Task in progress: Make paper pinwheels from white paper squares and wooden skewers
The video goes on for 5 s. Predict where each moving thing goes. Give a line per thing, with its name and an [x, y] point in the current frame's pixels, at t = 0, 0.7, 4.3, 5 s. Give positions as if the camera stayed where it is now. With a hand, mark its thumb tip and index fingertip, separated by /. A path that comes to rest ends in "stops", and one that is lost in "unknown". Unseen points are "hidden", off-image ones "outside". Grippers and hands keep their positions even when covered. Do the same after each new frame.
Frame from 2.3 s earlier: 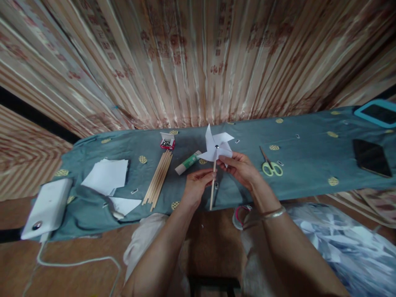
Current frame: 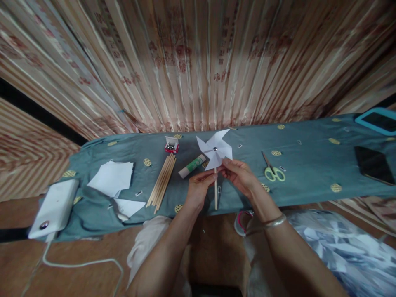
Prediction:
white paper pinwheel on a wooden skewer: [215, 156] [200, 153] [231, 129] [231, 129]
left hand: [220, 174]/[217, 171] [211, 171]/[208, 167] [131, 190]/[128, 181] [120, 186]/[127, 184]
right hand: [223, 162]/[220, 165] [210, 191]/[212, 189] [162, 255]/[167, 272] [180, 204]/[181, 214]

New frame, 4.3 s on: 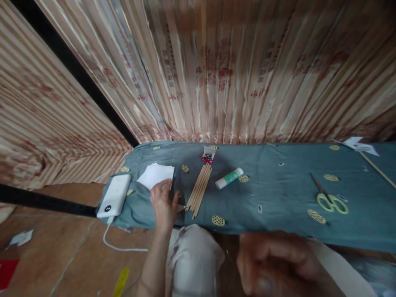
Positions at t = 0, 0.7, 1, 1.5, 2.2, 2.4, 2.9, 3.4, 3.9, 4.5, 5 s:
white paper square: [158, 174] [159, 175] [160, 174] [161, 176] [157, 176] [177, 166] [271, 202] [264, 209] [265, 206] [265, 204] [270, 204]
left hand: [176, 190]/[174, 181] [166, 185]/[170, 183] [165, 184]/[166, 184] [164, 184]/[166, 185] [151, 183]/[152, 182] [172, 183]/[171, 181] [246, 197]/[246, 195] [248, 208]/[253, 200] [249, 211]/[252, 202] [249, 213]/[253, 203] [255, 218]/[261, 206]
right hand: [248, 258]/[242, 278] [233, 213]/[231, 224] [232, 213]/[230, 224] [231, 212]/[228, 223] [234, 214]/[232, 224] [250, 203]/[245, 206] [278, 192]/[277, 180] [250, 192]/[250, 189] [259, 186]/[256, 184] [277, 205]/[267, 200] [286, 223]/[273, 206]

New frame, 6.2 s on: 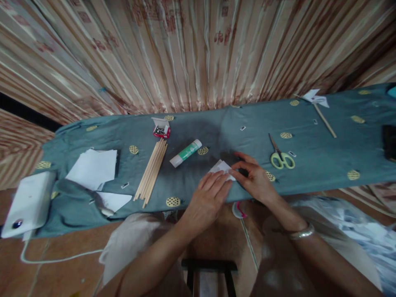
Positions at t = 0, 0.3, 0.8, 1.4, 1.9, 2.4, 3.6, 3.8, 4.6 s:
white paper square: [221, 170] [219, 170] [219, 171] [219, 171] [218, 170] [222, 172] [221, 174] [226, 174] [223, 180]
left hand: [226, 195]/[231, 181] [230, 203]/[232, 184] [230, 202]/[230, 183] [227, 201]/[229, 183] [227, 200]/[229, 183] [218, 203]/[222, 184] [222, 188]/[226, 184] [220, 187]/[222, 184] [212, 186]/[214, 178]
right hand: [231, 171]/[230, 172] [230, 170]/[230, 171] [230, 169]/[230, 171] [229, 168]/[229, 169] [229, 169]/[229, 163] [241, 176]/[243, 162] [240, 188]/[228, 180] [248, 187]/[232, 179] [235, 179]/[234, 182]

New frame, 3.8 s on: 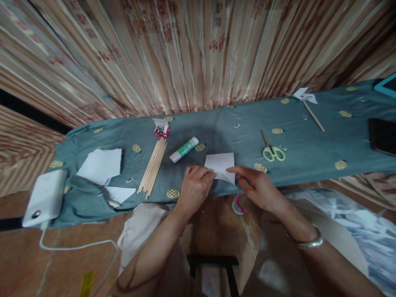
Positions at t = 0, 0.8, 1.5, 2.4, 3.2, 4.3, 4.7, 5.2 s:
white paper square: [220, 167] [218, 173] [215, 171] [215, 170] [217, 173] [214, 171] [217, 163] [219, 154]
left hand: [214, 178]/[216, 176] [208, 178]/[209, 171] [225, 196]/[226, 177] [225, 196]/[224, 176] [204, 201]/[206, 182] [202, 198]/[201, 182] [209, 170]/[209, 173] [214, 156]/[211, 162]
right hand: [240, 178]/[226, 171] [229, 171]/[228, 175] [227, 168]/[227, 171] [225, 168]/[226, 171] [237, 172]/[235, 170] [229, 169]/[227, 169] [231, 168]/[230, 167] [269, 151]/[269, 146]

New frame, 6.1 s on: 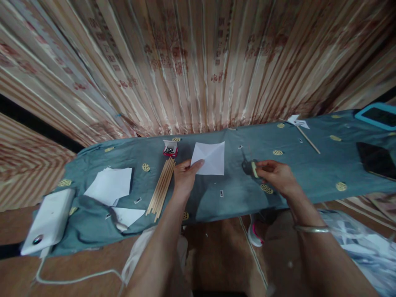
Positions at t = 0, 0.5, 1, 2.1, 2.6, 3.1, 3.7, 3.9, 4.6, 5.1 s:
white paper square: [208, 158] [192, 152] [201, 157] [204, 159] [204, 158] [205, 159] [207, 160] [207, 160] [208, 161] [210, 162]
green-handled scissors: [250, 166] [232, 186] [231, 191] stops
left hand: [204, 162]/[203, 161] [190, 156]/[188, 155] [198, 160]/[196, 160] [201, 162]/[199, 161] [200, 162]/[199, 161] [201, 162]/[200, 161] [203, 163]/[201, 162] [203, 163]/[202, 162] [206, 165]/[204, 164] [208, 165]/[205, 165]
right hand: [253, 170]/[253, 167] [234, 189]/[222, 186] [231, 197]/[220, 191] [231, 199]/[220, 192] [230, 200]/[221, 193] stops

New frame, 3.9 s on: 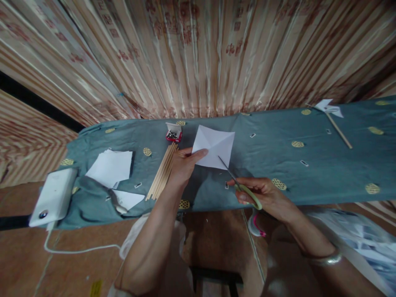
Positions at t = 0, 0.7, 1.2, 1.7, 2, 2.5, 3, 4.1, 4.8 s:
white paper square: [213, 147] [215, 149] [217, 150] [217, 150] [218, 151] [213, 147] [225, 159] [228, 155] [205, 144]
green-handled scissors: [239, 185] [239, 184] [238, 184] [238, 183] [239, 183] [240, 187] [279, 159] [253, 158] [232, 190]
left hand: [209, 151]/[207, 150] [212, 153]/[210, 151] [214, 154]/[211, 154] [214, 154]/[211, 153] [214, 155]/[212, 154] [210, 151]/[207, 150] [220, 161]/[217, 162] [237, 169]/[233, 170] [214, 151]/[208, 149]
right hand: [234, 195]/[227, 186] [234, 194]/[227, 186] [234, 194]/[228, 186] [234, 194]/[228, 186] [235, 194]/[229, 187] [236, 197]/[229, 191] [262, 170]/[264, 158] [236, 167]/[243, 158] [228, 200]/[222, 194]

